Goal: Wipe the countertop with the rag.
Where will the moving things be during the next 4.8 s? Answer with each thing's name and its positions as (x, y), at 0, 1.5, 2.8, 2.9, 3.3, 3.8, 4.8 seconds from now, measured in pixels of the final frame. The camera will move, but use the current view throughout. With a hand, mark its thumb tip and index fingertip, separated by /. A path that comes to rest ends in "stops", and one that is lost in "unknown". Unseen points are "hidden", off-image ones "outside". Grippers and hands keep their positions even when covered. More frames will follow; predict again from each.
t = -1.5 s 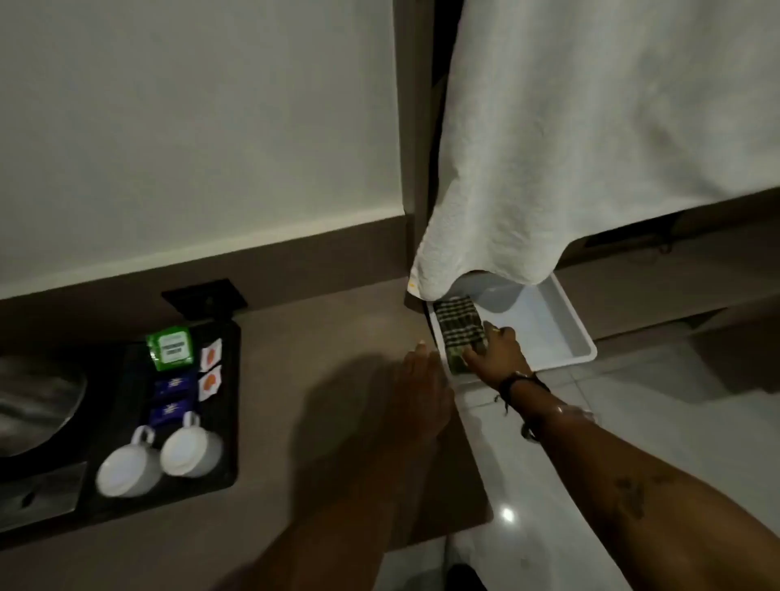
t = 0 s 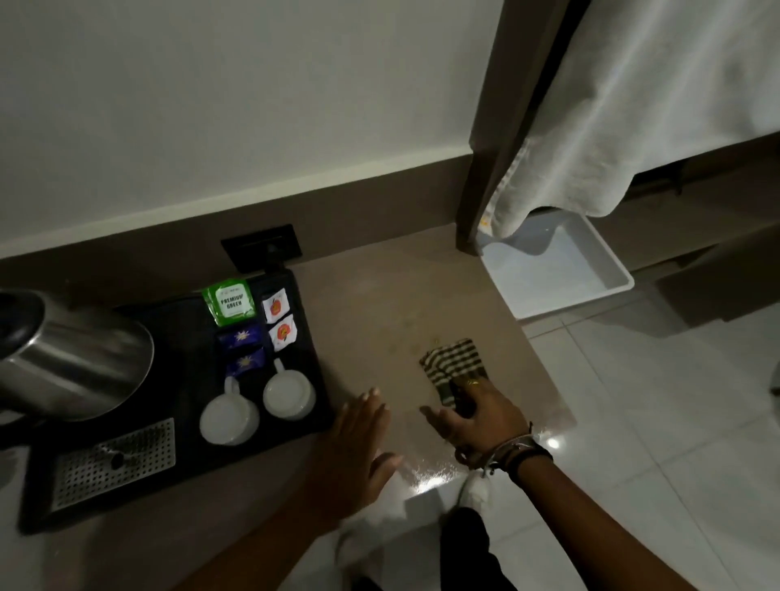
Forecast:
green checkered rag: (455, 369) (451, 326) (423, 375) (472, 337) (450, 371) (415, 383) (449, 396)
left hand: (396, 462)/(385, 417) (381, 488)/(386, 434) (385, 491)/(390, 440) stops
right hand: (440, 405)/(454, 387) (407, 349)/(427, 315) (413, 401)/(405, 369) (448, 338)/(449, 313) (423, 405)/(422, 377) (400, 421)/(403, 388) (423, 435)/(426, 396)

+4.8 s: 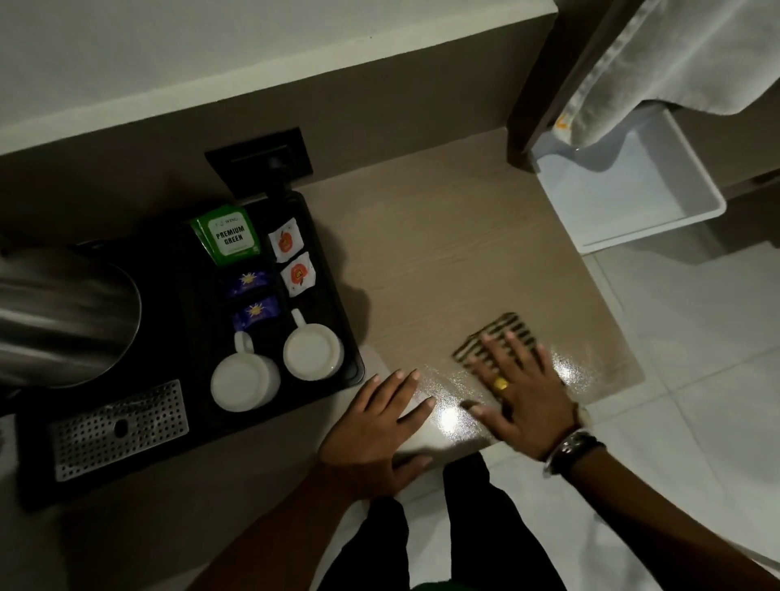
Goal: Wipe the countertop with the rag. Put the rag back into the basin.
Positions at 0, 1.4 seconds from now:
green checkered rag: (500, 349) (565, 318)
left hand: (426, 455)/(427, 397) (510, 323)/(500, 291)
right hand: (470, 393)/(470, 348) (584, 356)/(588, 345)

